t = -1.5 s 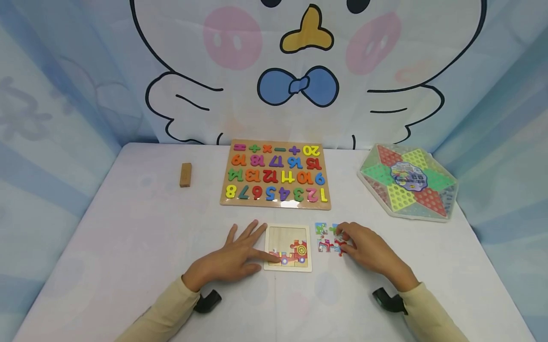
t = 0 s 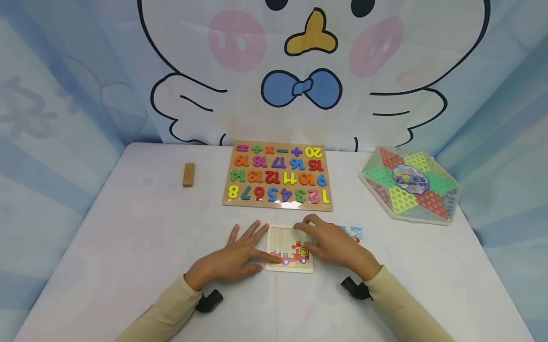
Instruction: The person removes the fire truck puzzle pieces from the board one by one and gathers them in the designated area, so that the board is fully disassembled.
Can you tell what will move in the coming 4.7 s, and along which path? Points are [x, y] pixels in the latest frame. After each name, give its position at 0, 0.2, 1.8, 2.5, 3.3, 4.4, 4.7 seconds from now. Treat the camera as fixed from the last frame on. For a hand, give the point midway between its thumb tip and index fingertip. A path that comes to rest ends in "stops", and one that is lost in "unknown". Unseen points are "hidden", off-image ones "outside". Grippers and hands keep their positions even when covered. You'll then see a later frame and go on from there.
puzzle piece with yellow hose reel: [302, 250] [302, 250] [302, 250] [302, 248] [302, 247] [360, 247] [358, 248]
right hand: [301, 237] [296, 245] [298, 246] [300, 245] [300, 243] [358, 245] [357, 247]

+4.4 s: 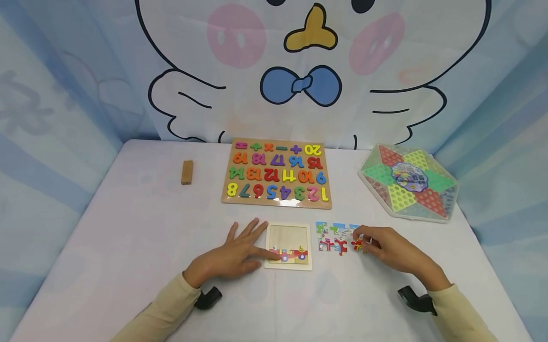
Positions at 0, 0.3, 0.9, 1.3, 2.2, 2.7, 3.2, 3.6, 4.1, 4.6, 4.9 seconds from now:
right hand: [357, 243] [356, 245] [353, 243] [354, 242] [340, 232] [282, 247] [277, 254] [278, 253] [276, 252] [272, 252] [270, 254]

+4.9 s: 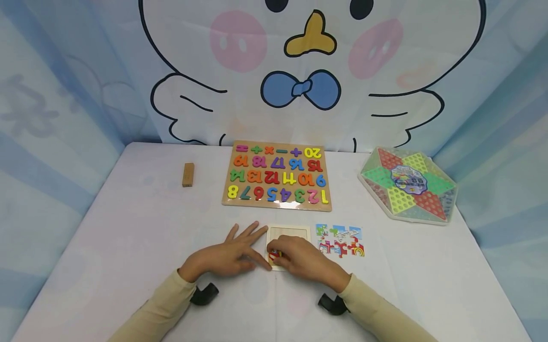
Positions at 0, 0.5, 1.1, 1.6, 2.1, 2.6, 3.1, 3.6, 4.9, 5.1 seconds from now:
puzzle piece with truck front bumper: [275, 255] [274, 254] [316, 223] [326, 253] [325, 260] [324, 264] [324, 263] [325, 264] hidden hidden
right hand: [270, 256] [271, 254] [312, 225] [324, 255] [323, 258] [324, 260] [324, 263] [323, 259] [287, 257] [287, 257]

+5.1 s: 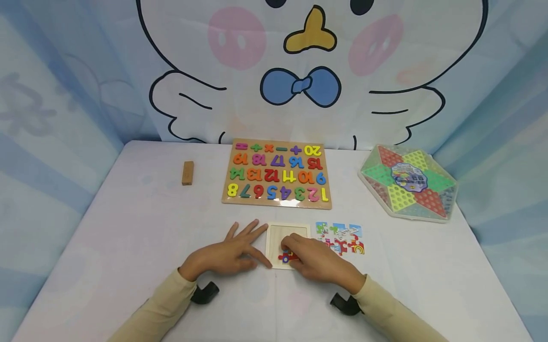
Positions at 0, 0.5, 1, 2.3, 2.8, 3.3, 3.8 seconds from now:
puzzle piece with truck front wheel: [287, 257] [287, 257] [286, 257] [342, 263] stops
right hand: [287, 255] [286, 256] [284, 256] [339, 264] stops

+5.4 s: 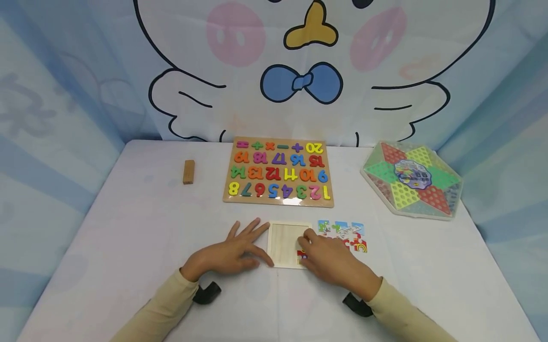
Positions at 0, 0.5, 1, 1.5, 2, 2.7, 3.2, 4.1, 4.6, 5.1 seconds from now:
puzzle piece with truck rear wheel: [302, 256] [302, 256] [302, 254] [299, 254] [324, 240] [370, 258] [366, 260] stops
right hand: [301, 253] [301, 255] [299, 254] [297, 256] [321, 242] [362, 260] [359, 260] [358, 249] stops

